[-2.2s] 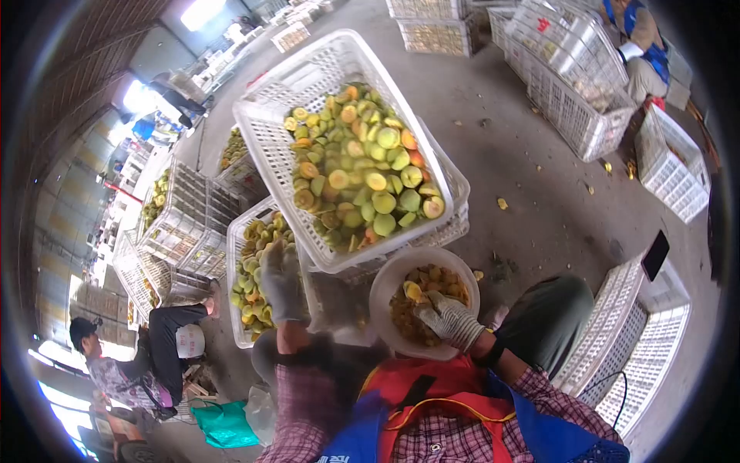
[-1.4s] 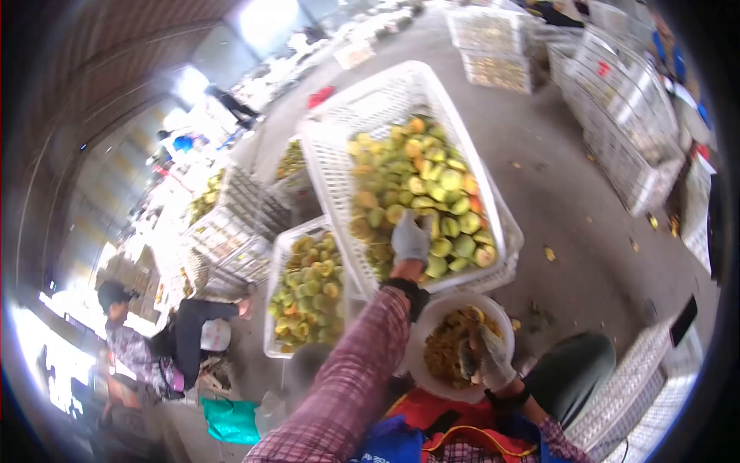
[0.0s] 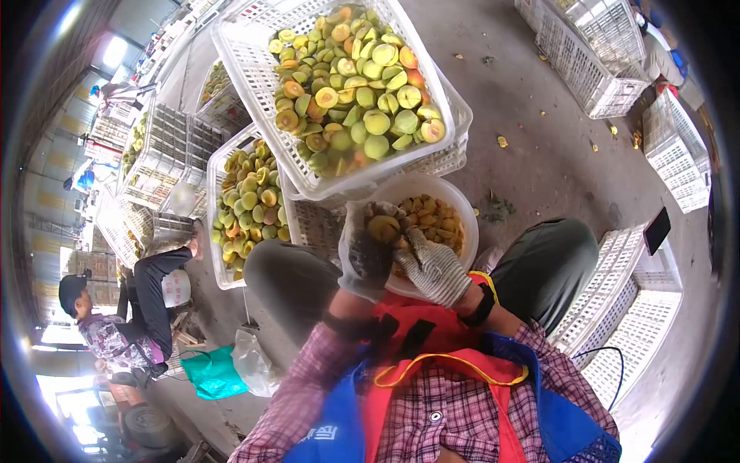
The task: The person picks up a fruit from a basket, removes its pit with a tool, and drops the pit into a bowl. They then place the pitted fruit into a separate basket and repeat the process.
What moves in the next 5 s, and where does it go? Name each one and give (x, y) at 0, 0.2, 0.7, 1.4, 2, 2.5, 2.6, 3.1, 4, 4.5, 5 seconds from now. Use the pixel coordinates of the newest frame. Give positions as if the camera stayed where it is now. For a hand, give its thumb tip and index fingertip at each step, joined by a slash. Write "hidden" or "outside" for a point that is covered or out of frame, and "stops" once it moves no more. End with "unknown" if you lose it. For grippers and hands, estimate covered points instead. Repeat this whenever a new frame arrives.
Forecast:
wooden-handled pitting tool: (401, 242) (397, 245) hidden hidden hidden (406, 259) (406, 256) (398, 240) (404, 230) (412, 217) (407, 240)
green-yellow peach half: (383, 228) (383, 231) hidden hidden hidden (351, 231) (351, 231) (382, 228) hidden hidden hidden
green-yellow peach half: hidden hidden hidden hidden hidden hidden hidden hidden (380, 118) (374, 199) (387, 229)
left hand: (366, 207)/(378, 212) (369, 209)/(382, 219) (388, 232)/(390, 231) (367, 216)/(397, 227) (358, 222)/(378, 221) (343, 221)/(345, 208) (330, 219)/(343, 212) (339, 212)/(377, 213) (386, 123)/(365, 106) (377, 200)/(369, 176) (378, 212)/(382, 208)
right hand: (399, 255)/(403, 230) (391, 261)/(401, 229) (394, 289)/(390, 253) (408, 290)/(394, 266) (393, 278)/(389, 247) (402, 276)/(394, 263) (403, 273)/(396, 259) (396, 256)/(398, 241) (398, 241)/(406, 233) (412, 247)/(403, 224) (405, 256)/(406, 243)

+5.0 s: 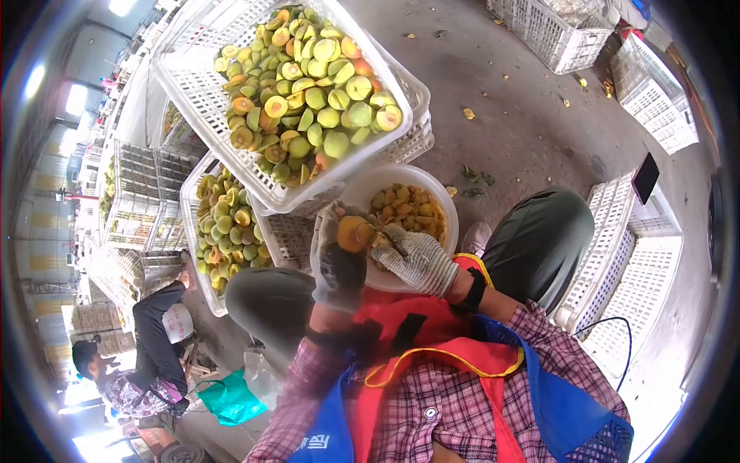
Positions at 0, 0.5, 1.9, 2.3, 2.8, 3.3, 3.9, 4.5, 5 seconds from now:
wooden-handled pitting tool: (379, 240) (378, 249) (380, 253) (382, 215) (380, 216) (370, 238) (370, 245) (370, 252) (366, 257)
green-yellow peach half: (354, 234) (366, 240) (312, 228) hidden hidden hidden hidden hidden hidden
green-yellow peach half: hidden hidden hidden (333, 142) (330, 207) (351, 234) (343, 234) (354, 241) (351, 242)
left hand: (340, 218)/(345, 212) (345, 218)/(352, 209) (276, 228)/(293, 209) (327, 149)/(314, 137) (341, 202)/(326, 186) (353, 224)/(353, 211) (345, 222)/(350, 218) (335, 214)/(354, 225) (342, 241)/(341, 222)
right hand: (379, 257)/(378, 243) (377, 268)/(370, 246) (380, 268)/(381, 258) (388, 235)/(386, 224) (384, 228)/(380, 229) (374, 261)/(370, 240) (370, 274)/(363, 266) (374, 276)/(365, 272) (371, 271)/(362, 282)

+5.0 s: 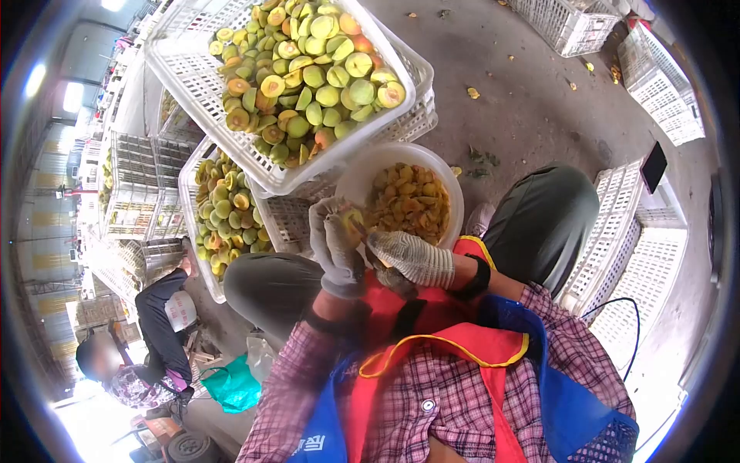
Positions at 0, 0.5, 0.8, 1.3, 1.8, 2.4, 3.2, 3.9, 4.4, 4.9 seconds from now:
wooden-handled pitting tool: (368, 240) (374, 237) (369, 245) (372, 234) (373, 246) (378, 264) (379, 267) (365, 299) (380, 292) (353, 278)
green-yellow peach half: (351, 225) (358, 226) (345, 227) (351, 232) (360, 237) (359, 233) hidden hidden hidden (328, 279)
left hand: (342, 223)/(341, 203) (359, 213)/(361, 204) (323, 208)/(343, 203) (331, 214)/(346, 206) (342, 215)/(358, 217) (342, 213)/(356, 214) (360, 207)/(366, 209) (342, 273)/(353, 265) (348, 272)/(343, 262) (294, 238)/(313, 239)
right hand: (373, 254)/(364, 266) (371, 265)/(370, 254) (370, 262)/(382, 242) (367, 249)/(371, 228) (370, 259)/(362, 265) (374, 264)/(369, 285) (370, 249)/(373, 277) (361, 291)/(355, 309) (372, 304)/(364, 301) (357, 288)/(357, 286)

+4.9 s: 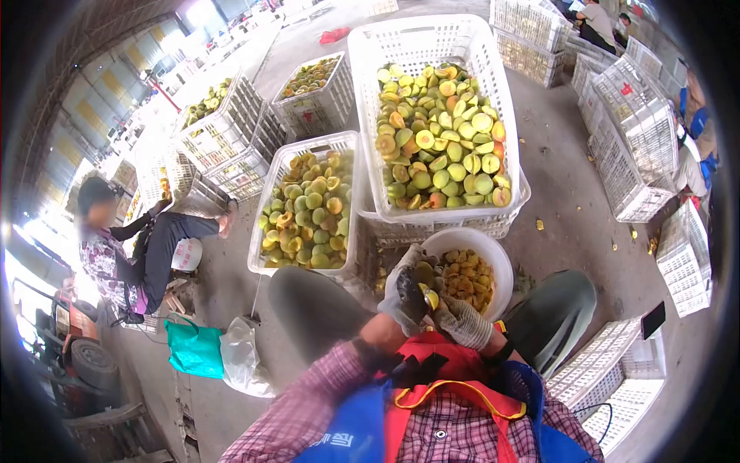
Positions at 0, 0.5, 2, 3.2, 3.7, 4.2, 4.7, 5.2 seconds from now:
wooden-handled pitting tool: (435, 303) (469, 267) (362, 224) (321, 159) (300, 117) (314, 126) stops
white crate of pitted fruit: (309, 207) (309, 207) (309, 207) (309, 207) (313, 204) (321, 202) (320, 201) (331, 234)
green-yellow peach half: (425, 292) (384, 254) hidden hidden hidden hidden hidden hidden
green-yellow peach half: hidden hidden (266, 188) (266, 188) (266, 188) (266, 183) (257, 161) hidden
left hand: (421, 249)/(432, 258) (364, 238)/(376, 236) (296, 174)/(292, 156) (302, 200)/(294, 183) (262, 191)/(258, 184) (272, 191)/(269, 188) (262, 169)/(260, 167) (262, 227)/(254, 218)
right hand: (437, 310)/(430, 312) (461, 285)/(466, 269) (355, 234)/(364, 225) (317, 168)/(323, 156) (298, 124)/(302, 116) (314, 133)/(316, 124) (312, 131)/(315, 125) (303, 127)/(310, 124)

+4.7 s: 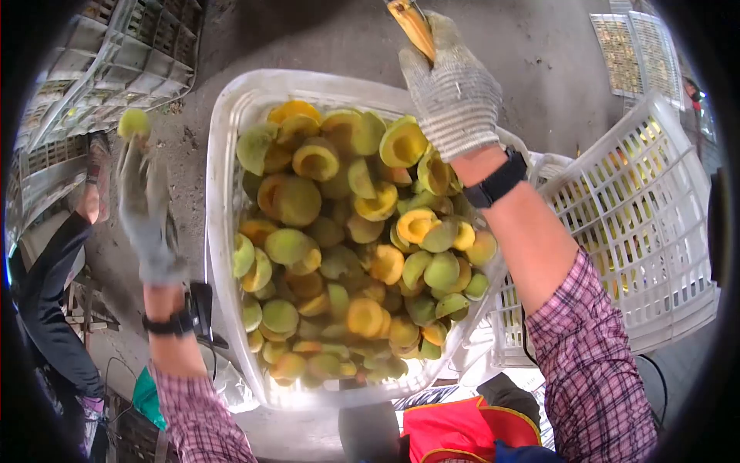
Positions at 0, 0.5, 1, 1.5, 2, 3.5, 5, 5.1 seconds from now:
wooden-handled pitting tool: (413, 25) (565, 248) (409, 406) (426, 401) (363, 400) (372, 401) (469, 365) (482, 372)
white crate of pitted fruit: (353, 237) (338, 245) (347, 265) (351, 292) (317, 282) (342, 298) (376, 306) (376, 306)
left hand: (164, 165)/(149, 139) (272, 375)/(239, 363) (254, 369)/(235, 363) (274, 402)/(250, 394) (161, 348)/(133, 337) (206, 287)/(187, 278) (370, 407)/(372, 376) (380, 399)/(375, 370)
right hand: (409, 48)/(425, 23) (538, 265)/(549, 222) (419, 402)/(423, 397) (420, 403)/(429, 402) (369, 406)/(380, 394) (385, 398)/(399, 390) (453, 379)/(453, 368) (466, 386)/(466, 375)

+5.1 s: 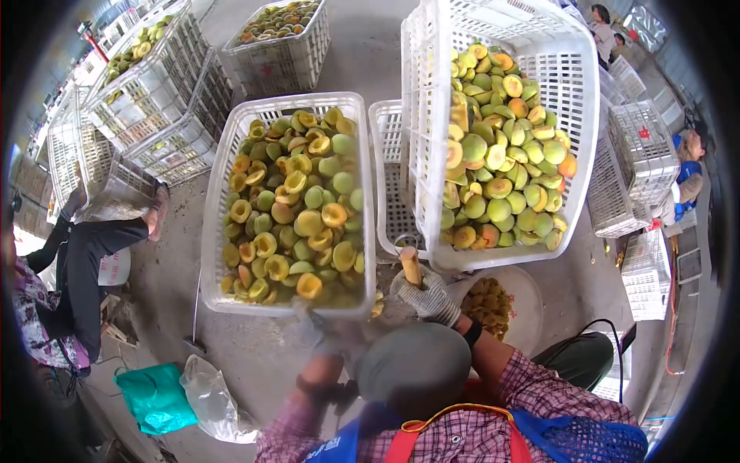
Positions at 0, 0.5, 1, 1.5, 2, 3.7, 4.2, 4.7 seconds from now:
wooden-handled pitting tool: (410, 264) (581, 291) (620, 387) (660, 413) (644, 259) (557, 321) (566, 307) (574, 274)
green-yellow peach half: hidden hidden hidden hidden (559, 204) (573, 310) hidden hidden
left hand: (299, 299)/(307, 290) (283, 323)/(265, 310) (637, 295)/(635, 263) (558, 303)/(552, 290) (558, 222)/(555, 196) (572, 286)/(574, 293) (497, 238)/(486, 227) (547, 244)/(537, 221)
right hand: (398, 286)/(397, 276) (571, 313)/(576, 297) (610, 391)/(614, 382) (654, 414)/(654, 404) (641, 275)/(634, 261) (554, 349)/(552, 332) (577, 316)/(564, 315) (572, 300)/(562, 285)

